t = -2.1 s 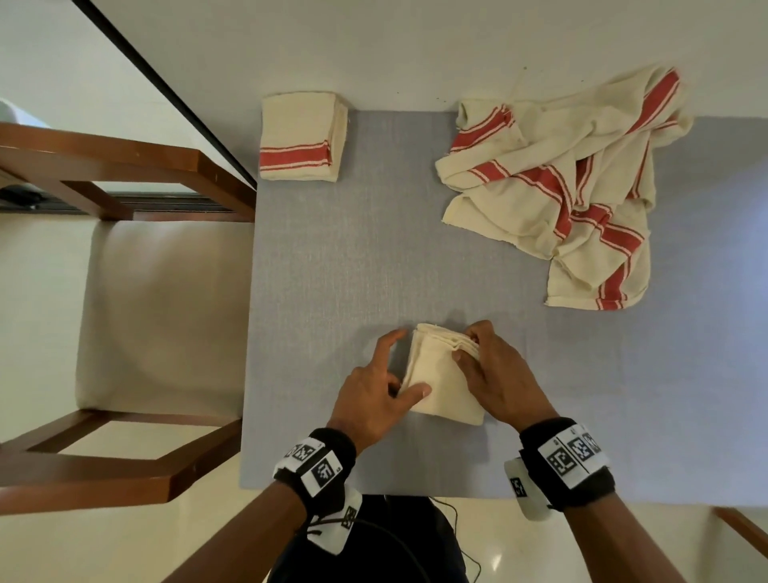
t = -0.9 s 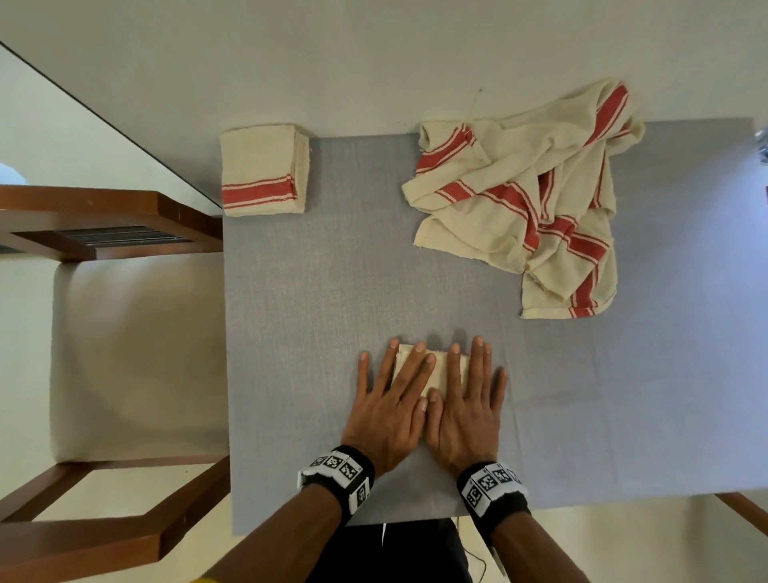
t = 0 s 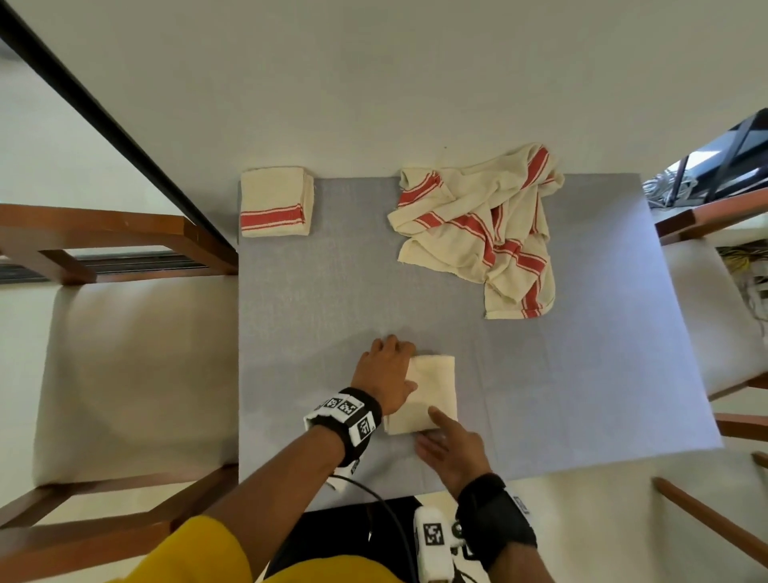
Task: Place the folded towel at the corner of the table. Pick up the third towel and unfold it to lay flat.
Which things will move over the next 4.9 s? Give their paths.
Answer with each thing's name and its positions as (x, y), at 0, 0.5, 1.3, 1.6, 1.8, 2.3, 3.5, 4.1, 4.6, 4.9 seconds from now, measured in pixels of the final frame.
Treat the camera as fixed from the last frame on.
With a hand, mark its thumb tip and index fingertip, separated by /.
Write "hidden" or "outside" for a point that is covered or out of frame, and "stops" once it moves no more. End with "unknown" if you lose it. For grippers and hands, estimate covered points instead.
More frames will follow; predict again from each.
cream towel with red stripes: (422, 392) (445, 427) (765, 563) outside outside (716, 288) (634, 197) (632, 205) stops
left hand: (415, 382)/(411, 349) (428, 432)/(409, 417) outside/(742, 548) outside outside/(764, 431) (728, 309)/(686, 281) (637, 239)/(642, 219) (610, 270)/(605, 243) (536, 357)/(523, 321) (519, 389)/(503, 351)
right hand: (424, 414)/(426, 425) (444, 445)/(464, 436) outside outside outside (727, 322)/(735, 303) (657, 216)/(660, 215) (641, 238)/(639, 226) (541, 324)/(522, 306) (538, 331)/(521, 321)

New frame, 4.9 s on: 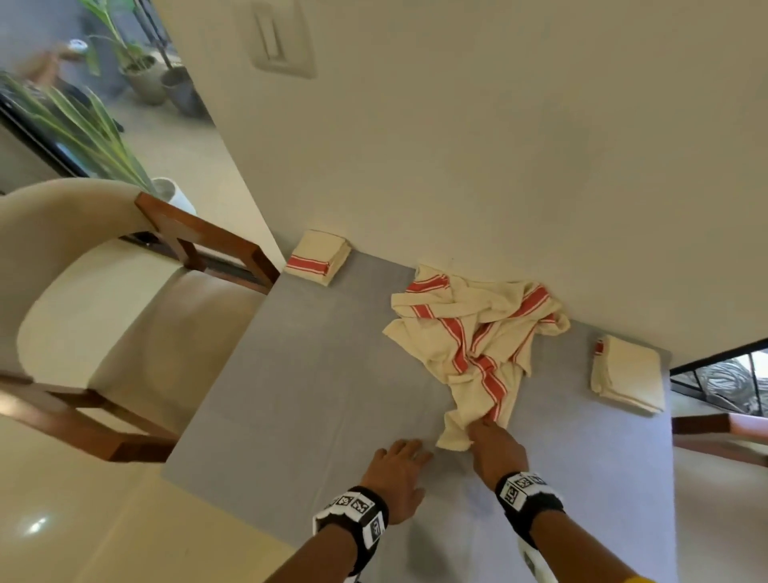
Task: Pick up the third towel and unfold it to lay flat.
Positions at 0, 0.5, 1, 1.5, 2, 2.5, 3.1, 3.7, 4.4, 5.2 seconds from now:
cream towel with red stripes: (482, 351) (522, 318) (566, 255) (558, 213) (597, 226) (543, 284) (504, 419) (450, 554) (468, 505) (467, 475)
left hand: (421, 489)/(428, 447) (534, 269)/(554, 257) outside outside outside outside/(418, 5) (307, 424)/(306, 423) outside (343, 415)/(348, 416) (378, 365)/(383, 364)
right hand: (474, 447)/(466, 431) (588, 284)/(570, 275) (734, 226)/(738, 223) outside outside outside outside outside outside/(651, 559) (618, 467)/(614, 481)

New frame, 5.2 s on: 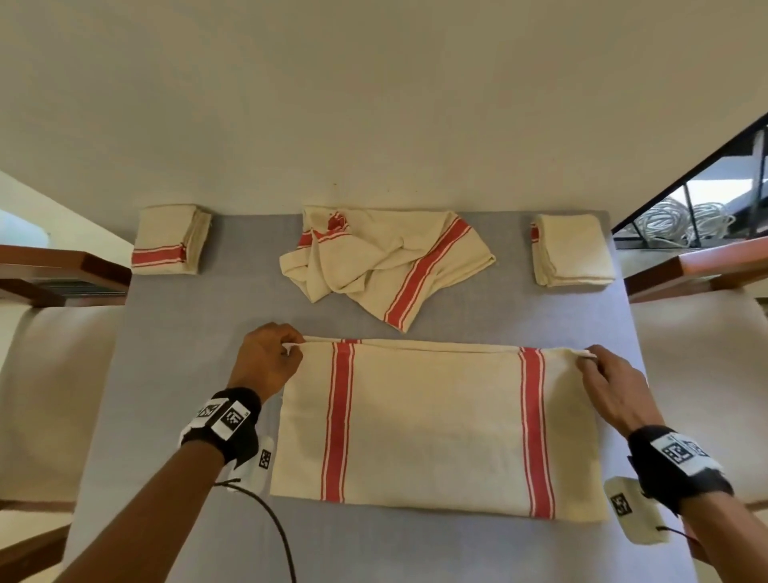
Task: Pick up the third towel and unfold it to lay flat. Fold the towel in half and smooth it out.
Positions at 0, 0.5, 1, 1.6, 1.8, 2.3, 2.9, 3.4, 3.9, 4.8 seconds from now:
left hand: (294, 351)/(299, 347) (375, 359)/(360, 343) (405, 351)/(403, 348) (399, 342)/(403, 341) (396, 341)/(402, 340) (390, 425)/(381, 387) (350, 413)/(326, 365) (395, 393)/(387, 352) (344, 384)/(322, 344) (526, 490)/(499, 462)
right hand: (586, 359)/(585, 376) (501, 359)/(499, 339) (452, 359)/(451, 348) (457, 345)/(457, 342) (460, 338)/(458, 338) (407, 423)/(404, 396) (526, 419)/(558, 376) (411, 395)/(423, 355) (532, 401)/(562, 362) (614, 394)/(612, 384)

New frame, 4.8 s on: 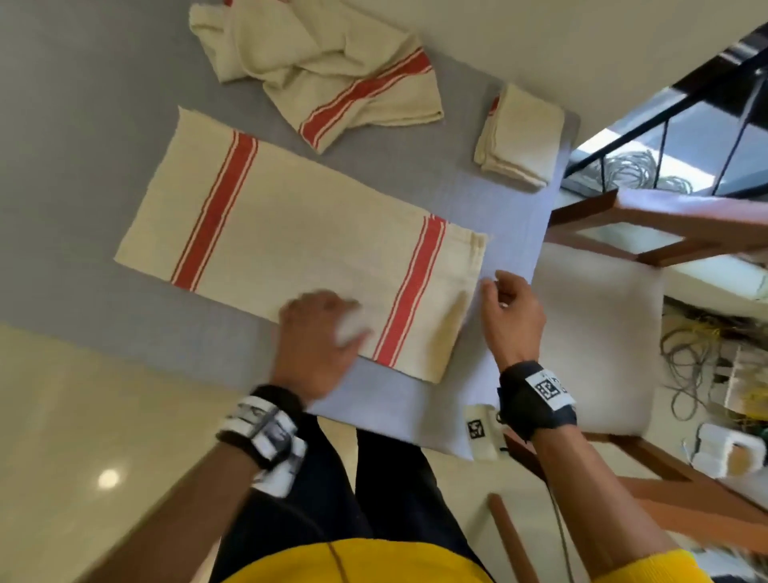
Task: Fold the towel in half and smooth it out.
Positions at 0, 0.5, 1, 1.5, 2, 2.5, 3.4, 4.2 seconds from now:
cream towel with red stripes: (312, 246) (307, 245) (300, 246) (265, 244) (231, 227) (221, 220) (210, 211) (217, 208)
left hand: (369, 334)/(359, 310) (428, 373)/(444, 340) (385, 337)/(376, 316) (295, 321)/(290, 316) (130, 269)/(124, 271) (104, 252)/(106, 260) (204, 247)/(151, 211) (266, 275)/(216, 233)
right hand: (489, 280)/(494, 275) (462, 261)/(464, 275) (454, 233)/(474, 217) (382, 187)/(376, 164) (205, 127)/(196, 108) (171, 115)/(182, 108) (183, 189)/(163, 135) (261, 211)/(253, 155)

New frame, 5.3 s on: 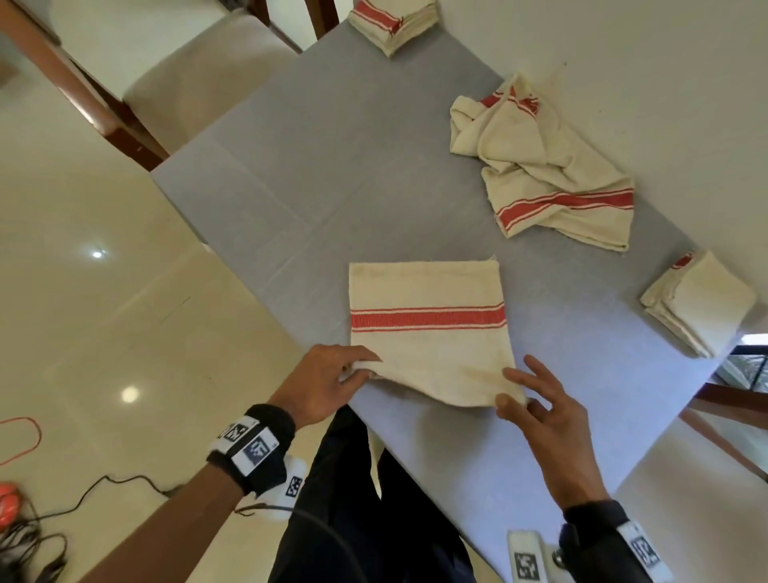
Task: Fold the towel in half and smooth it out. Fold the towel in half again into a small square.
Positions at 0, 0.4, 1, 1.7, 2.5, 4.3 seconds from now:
cream towel with red stripes: (430, 332) (424, 309) (421, 297) (421, 294) (425, 294) (369, 283)
left hand: (369, 369)/(380, 357) (362, 310)/(365, 311) (353, 269)/(350, 275) (355, 264)/(342, 264) (402, 305)/(381, 263) (389, 384)/(384, 346)
right hand: (503, 401)/(507, 373) (510, 331)/(509, 323) (487, 267)/(491, 262) (485, 258)/(495, 253) (448, 293)/(472, 258) (331, 297)/(353, 296)

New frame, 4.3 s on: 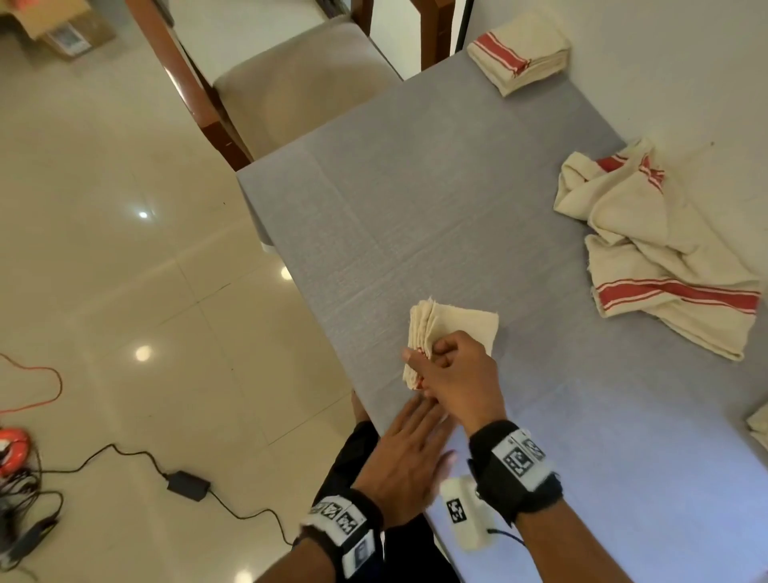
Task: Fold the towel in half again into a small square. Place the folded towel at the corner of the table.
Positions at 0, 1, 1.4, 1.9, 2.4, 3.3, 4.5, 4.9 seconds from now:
cream towel with red stripes: (452, 343) (468, 336) (463, 336) (472, 336) (663, 393) (439, 345) (311, 187) (302, 187)
left hand: (449, 454)/(450, 410) (459, 336)/(460, 294) (459, 339)/(458, 293) (464, 333)/(465, 304) (670, 394)/(649, 381) (416, 381)/(436, 306) (271, 175)/(298, 171) (250, 192)/(290, 180)
right hand: (409, 348)/(431, 351) (437, 366)/(485, 318) (473, 356)/(515, 329) (482, 347)/(490, 343) (651, 436)/(675, 419) (418, 376)/(433, 329) (309, 223)/(313, 221) (292, 215)/(313, 229)

